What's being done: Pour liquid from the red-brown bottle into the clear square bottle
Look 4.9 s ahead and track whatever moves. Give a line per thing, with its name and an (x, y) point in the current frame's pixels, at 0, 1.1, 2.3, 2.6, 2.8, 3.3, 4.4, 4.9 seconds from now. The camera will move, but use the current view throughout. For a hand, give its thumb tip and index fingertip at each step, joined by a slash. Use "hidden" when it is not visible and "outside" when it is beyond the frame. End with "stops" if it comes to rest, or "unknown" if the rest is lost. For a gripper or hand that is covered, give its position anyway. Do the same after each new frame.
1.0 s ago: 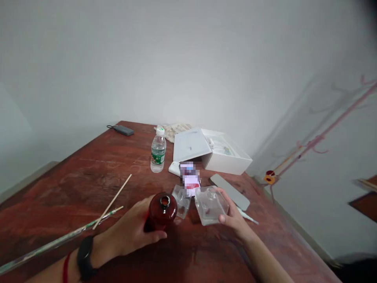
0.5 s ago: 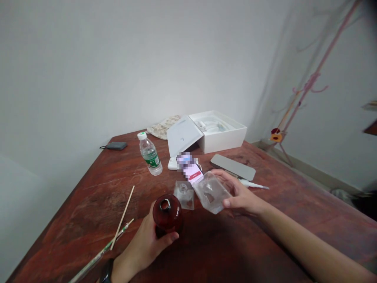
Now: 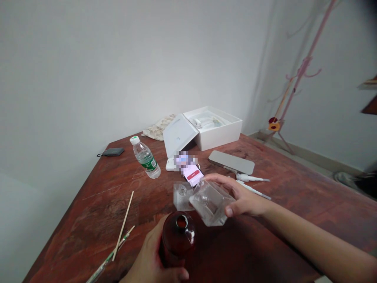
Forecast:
left hand: outside/(185, 217) (188, 274)/(182, 213) (192, 279)/(180, 222) (194, 279)/(182, 223) (192, 276)/(180, 222) (193, 276)/(180, 220) (192, 273)/(185, 226) (189, 274)/(184, 227)
right hand: (225, 218)/(202, 183) (226, 234)/(204, 187) (231, 241)/(203, 186) (234, 240)/(204, 185) (231, 242)/(200, 187) (227, 239)/(200, 186) (220, 241)/(191, 188) (220, 239)/(191, 187)

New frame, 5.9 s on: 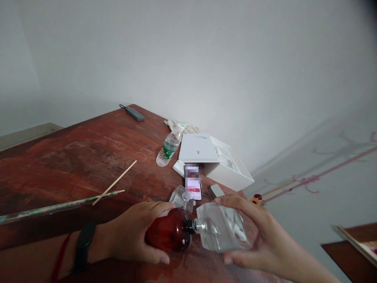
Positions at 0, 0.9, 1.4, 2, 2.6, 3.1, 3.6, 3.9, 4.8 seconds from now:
left hand: (165, 272)/(182, 226) (168, 269)/(180, 225) (164, 269)/(180, 218) (164, 269)/(179, 214) (164, 270)/(178, 218) (165, 270)/(178, 214) stops
right hand: (220, 262)/(213, 203) (220, 263)/(212, 206) (221, 261)/(212, 207) (222, 263)/(213, 207) (221, 259)/(212, 204) (221, 260)/(211, 206) (219, 256)/(211, 204) (219, 255)/(210, 202) (220, 253)/(209, 201)

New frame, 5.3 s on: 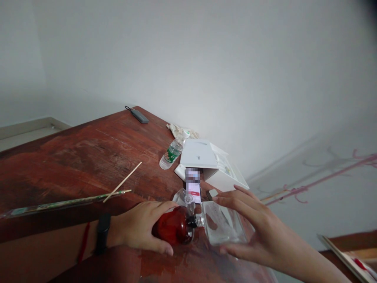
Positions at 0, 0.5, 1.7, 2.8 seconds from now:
clear square bottle: (223, 224) (224, 224) (222, 224) (214, 221)
right hand: (220, 247)/(211, 203) (220, 248)/(211, 204) (220, 244)/(209, 207) (224, 236)/(212, 202)

